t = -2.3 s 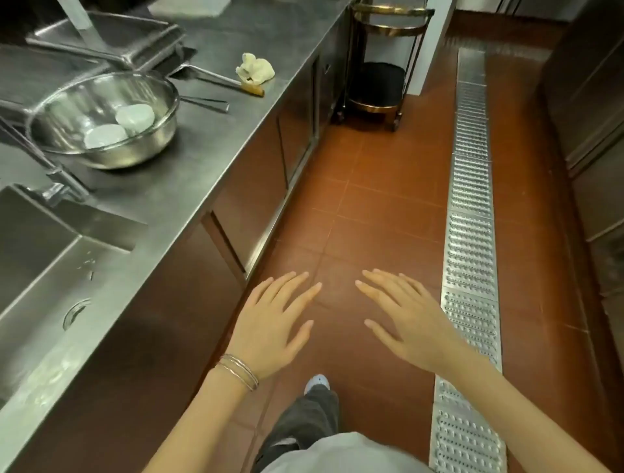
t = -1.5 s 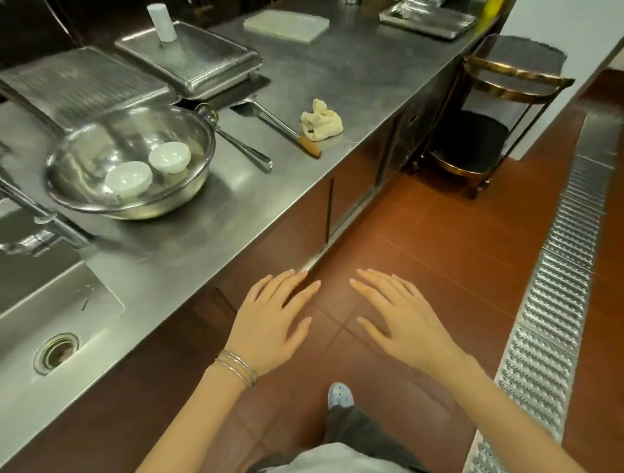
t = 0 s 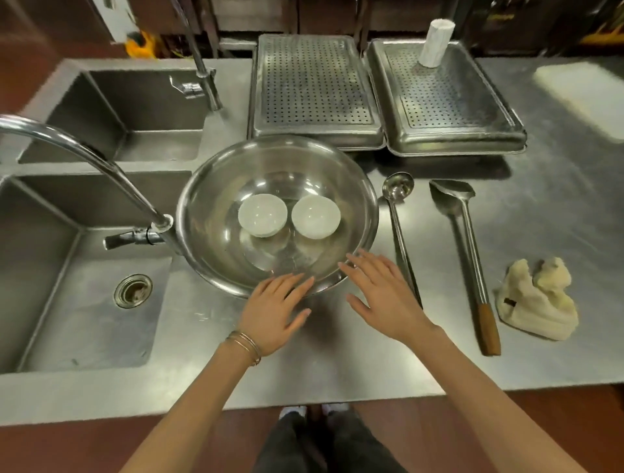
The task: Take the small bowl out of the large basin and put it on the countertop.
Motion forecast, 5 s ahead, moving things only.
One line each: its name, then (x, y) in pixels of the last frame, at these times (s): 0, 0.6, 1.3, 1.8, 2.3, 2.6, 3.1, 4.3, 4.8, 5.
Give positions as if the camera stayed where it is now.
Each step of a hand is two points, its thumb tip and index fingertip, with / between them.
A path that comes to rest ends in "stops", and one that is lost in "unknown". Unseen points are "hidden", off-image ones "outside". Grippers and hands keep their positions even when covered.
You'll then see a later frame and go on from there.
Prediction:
large steel basin: (277, 215) (277, 215) (285, 258) (288, 259) (279, 257) (276, 258) (268, 252) (272, 252) stops
small white bowl: (316, 216) (316, 216) (316, 216) (319, 250) (392, 239) (434, 269) (388, 292) (409, 270) stops
small white bowl: (262, 215) (262, 215) (262, 215) (262, 215) (262, 215) (262, 215) (262, 215) (262, 215) (263, 246) (297, 229)
left hand: (308, 309)/(308, 281) (324, 325)/(316, 289) (292, 330)/(296, 309) (293, 331)/(294, 316) (333, 353)/(339, 318) (359, 329)/(365, 293) (345, 324)/(350, 290) (292, 333)/(291, 322) stops
right hand: (347, 293)/(345, 268) (355, 298)/(347, 273) (339, 262)/(341, 234) (342, 246)/(335, 226) (421, 248)/(421, 217) (460, 281)/(465, 255) (412, 293)/(407, 268) (281, 237)/(285, 221) (288, 240)/(281, 225) (324, 228)/(319, 209)

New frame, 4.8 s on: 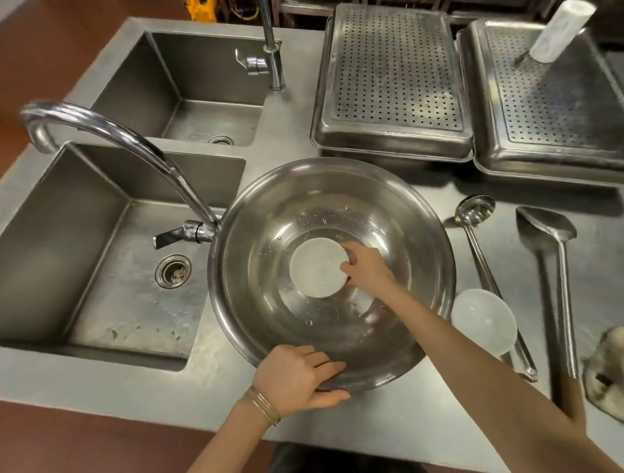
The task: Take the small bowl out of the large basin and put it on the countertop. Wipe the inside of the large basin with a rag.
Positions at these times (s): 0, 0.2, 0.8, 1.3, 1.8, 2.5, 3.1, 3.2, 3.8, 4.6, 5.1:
large steel basin: (331, 275) (331, 273) (332, 273) (336, 272) (330, 280) (364, 313) (377, 321) (373, 320) (352, 297) (365, 308) (368, 313)
small white bowl: (319, 267) (363, 259) (480, 262) (465, 262) (479, 260) stops
cream cloth rag: (607, 374) (607, 374) (607, 374) (607, 374) (607, 374) (599, 354) (618, 347) (602, 330) (350, 293) (336, 255) (319, 243)
left hand: (349, 389)/(342, 368) (344, 387)/(339, 367) (357, 382)/(347, 368) (373, 397)/(384, 356) (413, 392)/(418, 335) (463, 401)/(445, 346) (469, 412)/(450, 362) (460, 410)/(444, 368) (260, 341)/(236, 299) (246, 319)/(222, 273) (245, 310)/(232, 260)
right hand: (346, 264)/(340, 243) (395, 262)/(390, 236) (502, 278)/(508, 263) (483, 273)/(488, 259) (531, 344)/(543, 321) (599, 402)/(611, 362) outside outside (348, 325)/(343, 284) (317, 261)/(318, 235) (306, 253)/(309, 227)

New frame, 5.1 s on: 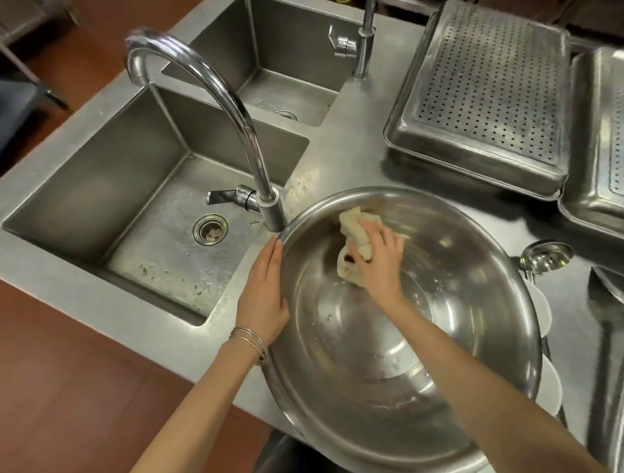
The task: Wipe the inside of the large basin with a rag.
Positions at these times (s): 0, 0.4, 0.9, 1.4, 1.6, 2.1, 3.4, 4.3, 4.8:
large steel basin: (402, 332) (404, 331) (406, 328) (405, 332) (407, 332) (407, 335) (405, 332) (395, 358) (392, 359)
cream cloth rag: (361, 244) (316, 289) (329, 257) (372, 240) (320, 271) (384, 198) (351, 244) (287, 336) (286, 272)
left hand: (275, 289)/(277, 237) (278, 290)/(279, 237) (278, 287)/(280, 237) (277, 288)/(279, 237) (279, 290)/(280, 238) (294, 318)/(271, 262) (297, 353)/(259, 297) (279, 321)/(247, 274) (267, 350)/(240, 298)
right hand: (349, 250)/(360, 225) (315, 331)/(303, 280) (315, 273)/(335, 242) (361, 251)/(373, 227) (317, 297)/(323, 267) (372, 206)/(391, 176) (346, 256)/(347, 227) (298, 354)/(277, 326) (282, 279)/(276, 246)

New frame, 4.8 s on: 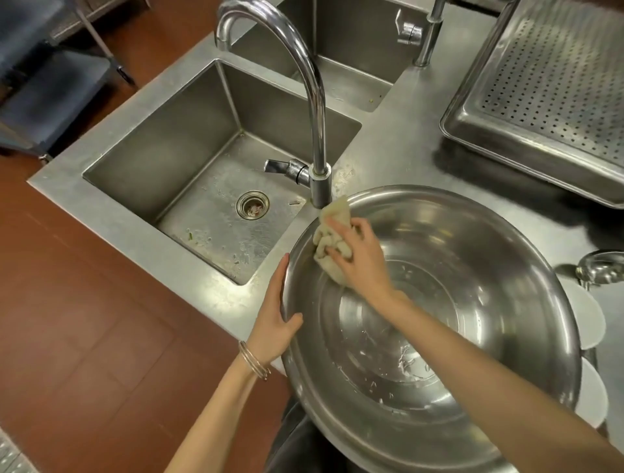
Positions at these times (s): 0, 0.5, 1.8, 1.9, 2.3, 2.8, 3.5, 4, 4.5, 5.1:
large steel basin: (431, 335) (428, 337) (426, 331) (428, 328) (428, 328) (427, 330) (425, 330) (426, 327) (422, 326) (421, 323)
cream cloth rag: (333, 241) (317, 247) (340, 332) (363, 298) (344, 350) (311, 343) (337, 319) (396, 279) (392, 305) (316, 320)
left hand: (309, 308)/(287, 260) (303, 297)/(297, 242) (309, 246)/(309, 221) (310, 244)/(311, 220) (313, 241)/(315, 217) (296, 268)/(296, 242) (295, 321)/(294, 264) (303, 291)/(292, 253) (302, 272)/(299, 236) (291, 291)/(288, 257)
right hand: (327, 250)/(326, 216) (309, 249)/(308, 221) (362, 361)/(342, 340) (370, 323)/(361, 296) (342, 364)/(325, 338) (297, 364)/(292, 321) (329, 348)/(333, 313) (384, 298)/(393, 270) (375, 320)/(390, 280) (302, 325)/(306, 296)

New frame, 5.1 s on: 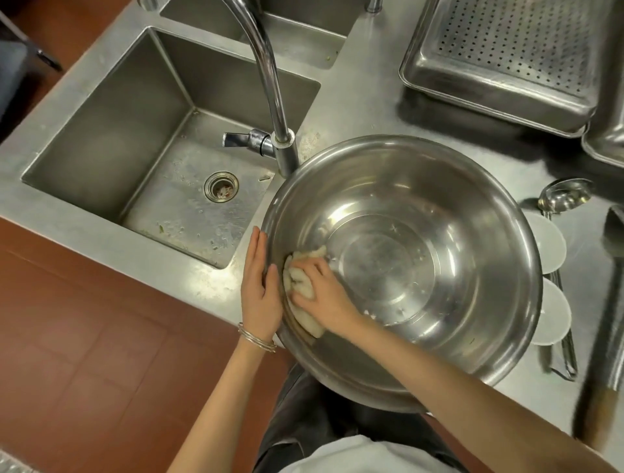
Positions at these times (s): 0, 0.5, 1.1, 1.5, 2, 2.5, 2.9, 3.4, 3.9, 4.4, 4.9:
large steel basin: (402, 274) (405, 269) (404, 271) (401, 286) (401, 290) (404, 288) (407, 284) (408, 280) (408, 270) (411, 288) (416, 287)
cream cloth rag: (302, 290) (310, 282) (346, 230) (342, 237) (338, 311) (331, 283) (298, 254) (293, 226) (340, 265) (332, 318) (318, 283)
left hand: (272, 265)/(263, 232) (274, 245)/(270, 212) (293, 261)/(267, 220) (282, 251)/(268, 211) (276, 237)/(278, 202) (290, 229)/(287, 197) (255, 258)/(266, 239) (256, 242)/(265, 227) (285, 229)/(269, 203) (291, 235)/(283, 200) (284, 271)/(272, 236)
right hand: (289, 296)/(288, 269) (298, 286)/(298, 257) (331, 262)/(333, 228) (332, 250)/(335, 217) (345, 320)/(324, 297) (334, 303)/(321, 273) (285, 258)/(289, 226) (284, 216)/(296, 192) (330, 272)/(326, 248) (341, 339)/(320, 322) (311, 292)/(307, 264)

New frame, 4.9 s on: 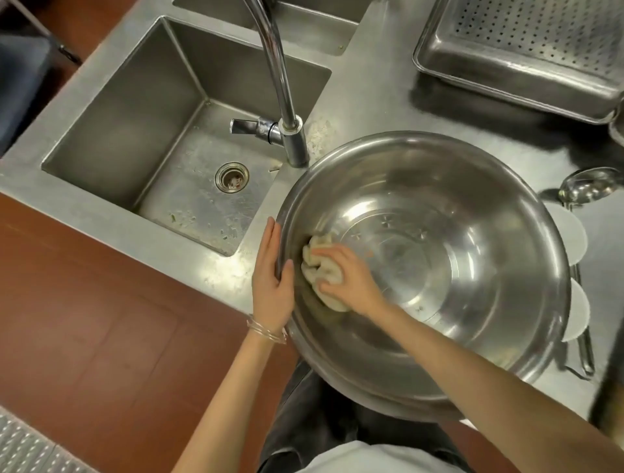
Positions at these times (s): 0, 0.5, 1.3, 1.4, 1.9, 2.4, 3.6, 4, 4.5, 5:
large steel basin: (422, 276) (419, 278) (413, 275) (413, 274) (411, 259) (397, 257) (427, 248) (390, 249) (383, 241) (408, 254)
cream cloth rag: (324, 271) (341, 259) (333, 277) (363, 315) (351, 350) (489, 365) (569, 313) (490, 375) (473, 373) hidden
left hand: (289, 257)/(277, 223) (293, 223)/(289, 190) (289, 225)/(286, 190) (288, 223)/(285, 189) (309, 239)/(317, 218) (311, 277)/(302, 291) (380, 352)/(373, 330) (318, 323)/(323, 311) (286, 214)/(277, 171) (297, 199)/(292, 149)
right hand: (316, 280)/(313, 252) (333, 250)/(334, 225) (334, 299)/(324, 273) (363, 326)/(346, 308) (337, 341)/(331, 302) (470, 366)/(490, 349) (561, 305)/(565, 285) (492, 353)/(507, 336) (485, 274)/(539, 250) (553, 331)/(622, 300)

